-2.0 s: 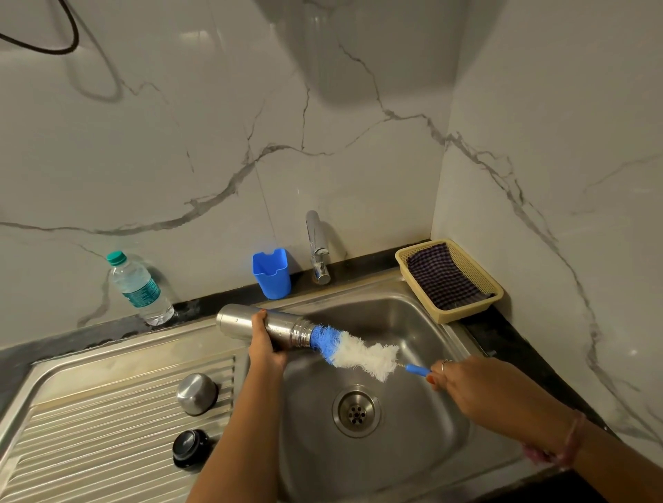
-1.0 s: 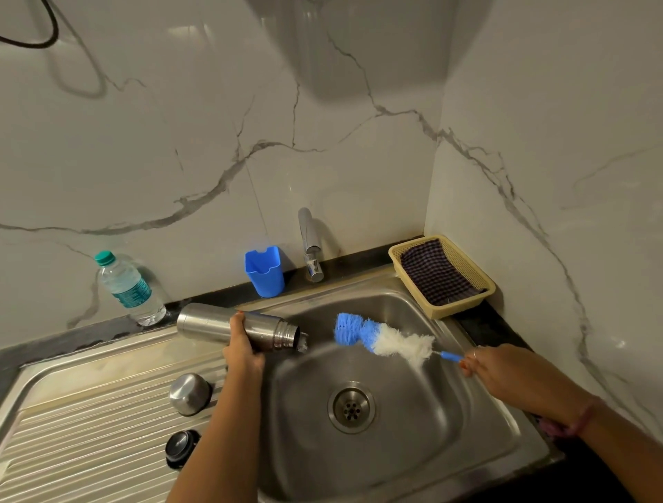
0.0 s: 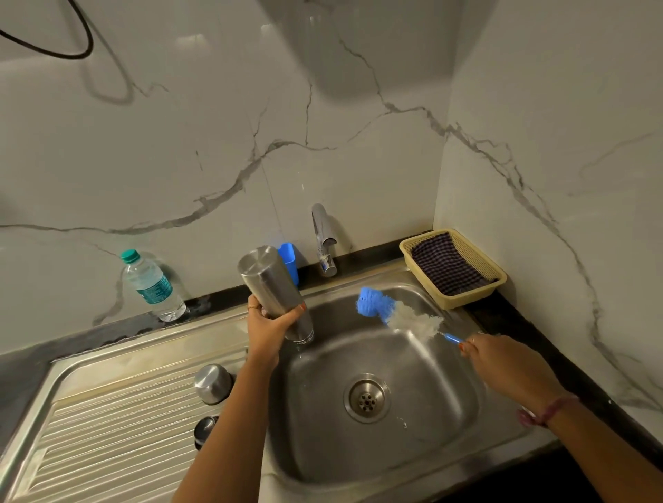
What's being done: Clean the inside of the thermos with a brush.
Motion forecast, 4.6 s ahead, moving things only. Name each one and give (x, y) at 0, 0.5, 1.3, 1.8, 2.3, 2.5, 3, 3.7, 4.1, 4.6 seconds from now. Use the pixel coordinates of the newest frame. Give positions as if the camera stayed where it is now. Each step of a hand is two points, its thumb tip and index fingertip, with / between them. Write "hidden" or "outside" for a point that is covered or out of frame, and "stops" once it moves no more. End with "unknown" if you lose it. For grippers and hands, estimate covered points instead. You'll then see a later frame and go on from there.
stainless steel thermos: (276, 294) (294, 303) (308, 324) (324, 318) (344, 309) (342, 301) (342, 298) (335, 299) (334, 302) (336, 318)
blue and white bottle brush: (412, 322) (407, 342) (405, 315) (407, 314) (416, 296) (416, 297) (413, 299) stops
left hand: (302, 311)/(271, 288) (319, 328)/(289, 298) (332, 338)/(302, 311) (343, 329)/(315, 297) (364, 319)/(333, 262) (363, 309)/(331, 251) (360, 306)/(327, 252) (352, 308)/(329, 267) (349, 310)/(329, 268) (350, 332)/(328, 284)
right hand: (462, 337)/(469, 353) (454, 343)/(451, 335) (450, 356)/(445, 355) (439, 350)/(435, 349) (435, 336)/(435, 332) (435, 338)/(435, 336) (431, 336)/(432, 334) (430, 340)/(429, 340) (432, 341)/(431, 341) (433, 337)/(427, 334)

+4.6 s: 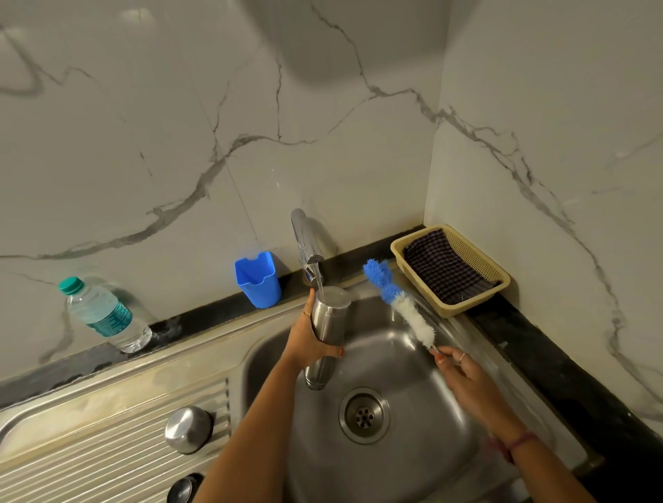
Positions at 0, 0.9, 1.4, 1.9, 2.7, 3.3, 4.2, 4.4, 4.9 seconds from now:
stainless steel thermos: (326, 336) (315, 355) (313, 364) (317, 365) (316, 361) (318, 362) (317, 362) (325, 359) (330, 352)
blue and white bottle brush: (410, 315) (389, 338) (390, 329) (395, 323) (392, 325) (378, 320) (390, 317) (375, 320) (382, 323)
left hand: (343, 352)/(314, 297) (334, 370)/(306, 325) (332, 377)/(303, 331) (335, 376)/(310, 330) (335, 371)/(309, 326) (337, 369)/(312, 326) (338, 368)/(313, 326) (347, 358)/(326, 324) (342, 335)/(323, 318)
right hand: (437, 357)/(430, 352) (439, 376)/(419, 352) (434, 350)/(414, 328) (444, 361)/(428, 318) (433, 348)/(424, 340) (418, 346)/(411, 345) (434, 335)/(422, 337) (417, 348)/(412, 353) (419, 360)/(409, 352)

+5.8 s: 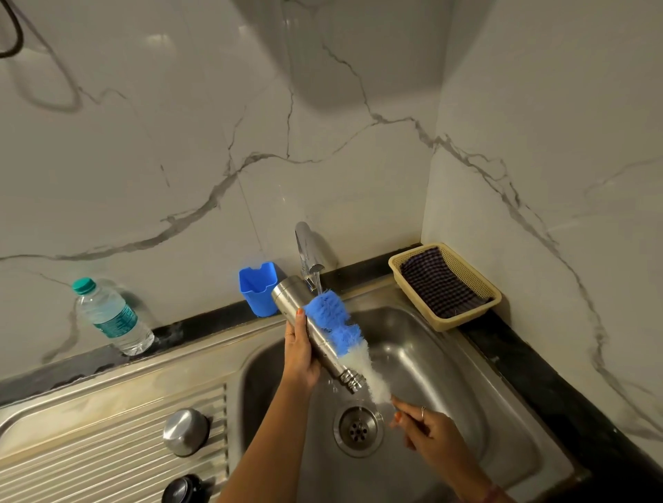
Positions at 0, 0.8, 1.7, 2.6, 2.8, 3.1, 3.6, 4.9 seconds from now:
stainless steel thermos: (315, 333) (344, 350) (321, 347) (335, 347) (319, 345) (338, 350) (333, 348) (338, 345)
blue and white bottle brush: (363, 367) (346, 329) (361, 375) (352, 323) (370, 371) (357, 330) (359, 350) (358, 335)
left hand: (311, 309)/(308, 312) (325, 313)/(349, 324) (301, 319)/(329, 324) (318, 316)/(342, 328) (312, 320)/(326, 327) (324, 323)/(343, 333) (327, 322)/(338, 330) (313, 317)/(343, 324)
right hand: (401, 418)/(390, 397) (378, 370)/(370, 352) (391, 414)/(388, 401) (377, 362)/(375, 351) (403, 421)/(397, 408) (383, 369)/(381, 359) (391, 396)/(387, 381) (387, 378)/(384, 364)

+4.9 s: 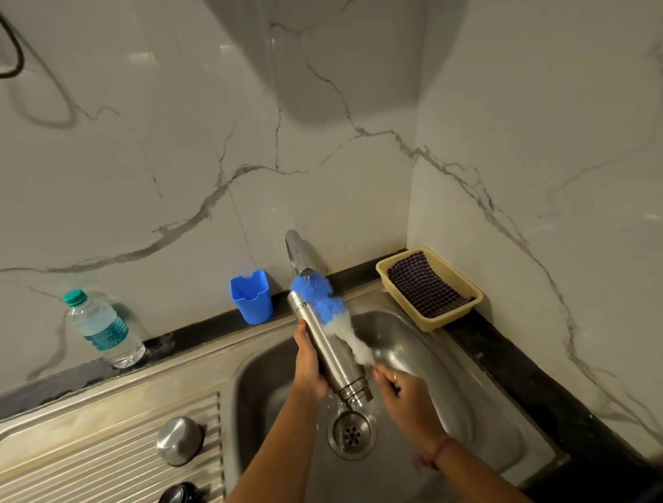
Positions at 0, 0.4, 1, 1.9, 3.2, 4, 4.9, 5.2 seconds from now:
stainless steel thermos: (329, 347) (298, 334) (324, 348) (335, 358) (319, 344) (331, 353) (312, 348) (334, 353)
blue and white bottle brush: (348, 336) (370, 390) (354, 345) (362, 344) (349, 341) (349, 333) (376, 376) (346, 319)
left hand: (305, 321)/(334, 327) (282, 326)/(308, 328) (303, 321)/(324, 328) (298, 329)/(334, 340) (302, 323)/(322, 327) (312, 329)/(340, 336) (295, 331)/(321, 336) (323, 332)/(340, 343)
right hand: (377, 376)/(374, 363) (406, 425)/(401, 405) (384, 379)/(381, 374) (393, 378)/(388, 366) (382, 374)/(376, 365) (378, 365)/(372, 356) (409, 406)/(401, 394) (373, 350)/(367, 339)

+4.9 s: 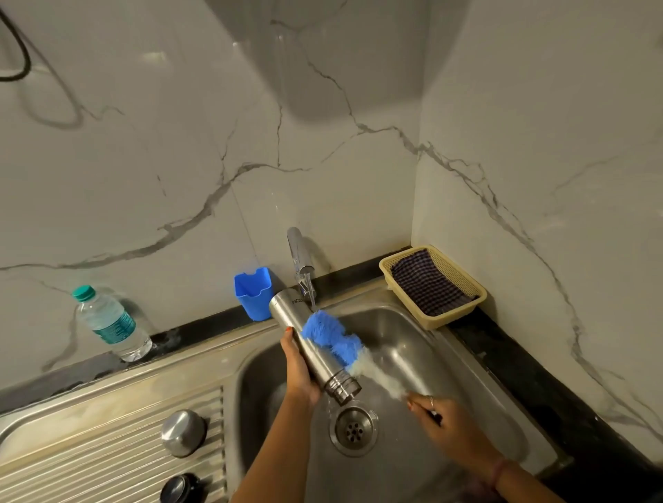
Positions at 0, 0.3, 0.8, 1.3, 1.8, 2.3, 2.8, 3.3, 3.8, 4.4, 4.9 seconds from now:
stainless steel thermos: (313, 344) (335, 350) (336, 343) (293, 326) (284, 339) (271, 348) (267, 350) (272, 345) (269, 341) (267, 344) (264, 339)
blue and white bottle brush: (376, 373) (347, 316) (360, 333) (384, 371) (374, 358) (363, 356) (356, 354) (359, 347) stops
left hand: (296, 327)/(322, 333) (324, 329)/(341, 340) (324, 323)/(340, 329) (294, 319)/(292, 326) (296, 331)/(279, 337) (279, 331)/(260, 351) (277, 336)/(258, 354) (284, 337)/(265, 347) (281, 332)/(261, 343) (271, 337)/(263, 345) (273, 329)/(258, 342)
right hand: (408, 404)/(401, 392) (374, 348)/(368, 337) (390, 366)/(384, 354) (420, 410)/(412, 394) (403, 393)/(396, 376) (395, 391)/(385, 358) (399, 426)/(390, 387) (391, 406)/(391, 381) (378, 360)/(377, 338) (379, 353)/(375, 328) (391, 373)/(379, 345)

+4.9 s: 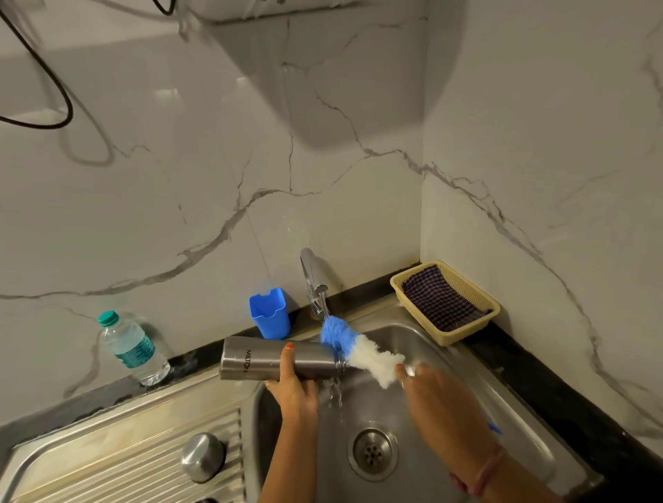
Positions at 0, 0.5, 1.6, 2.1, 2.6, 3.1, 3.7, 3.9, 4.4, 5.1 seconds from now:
blue and white bottle brush: (374, 360) (374, 350) (375, 353) (380, 345) (384, 350) (375, 353) (377, 346) (387, 350) (391, 354) (379, 348)
left hand: (290, 348)/(274, 362) (294, 346)/(289, 353) (303, 347)/(291, 358) (301, 348)/(291, 351) (300, 349)/(294, 350) (303, 352)/(292, 354) (305, 346)/(295, 353) (303, 346)/(292, 347) (300, 346)/(290, 352) (299, 347)/(292, 352)
right hand: (409, 389)/(396, 361) (398, 360)/(389, 348) (405, 371)/(396, 359) (410, 364)/(405, 356) (413, 368)/(405, 354) (406, 372)/(396, 358) (405, 363)/(397, 353) (420, 363)/(413, 364) (427, 367)/(439, 386) (405, 362)/(403, 363)

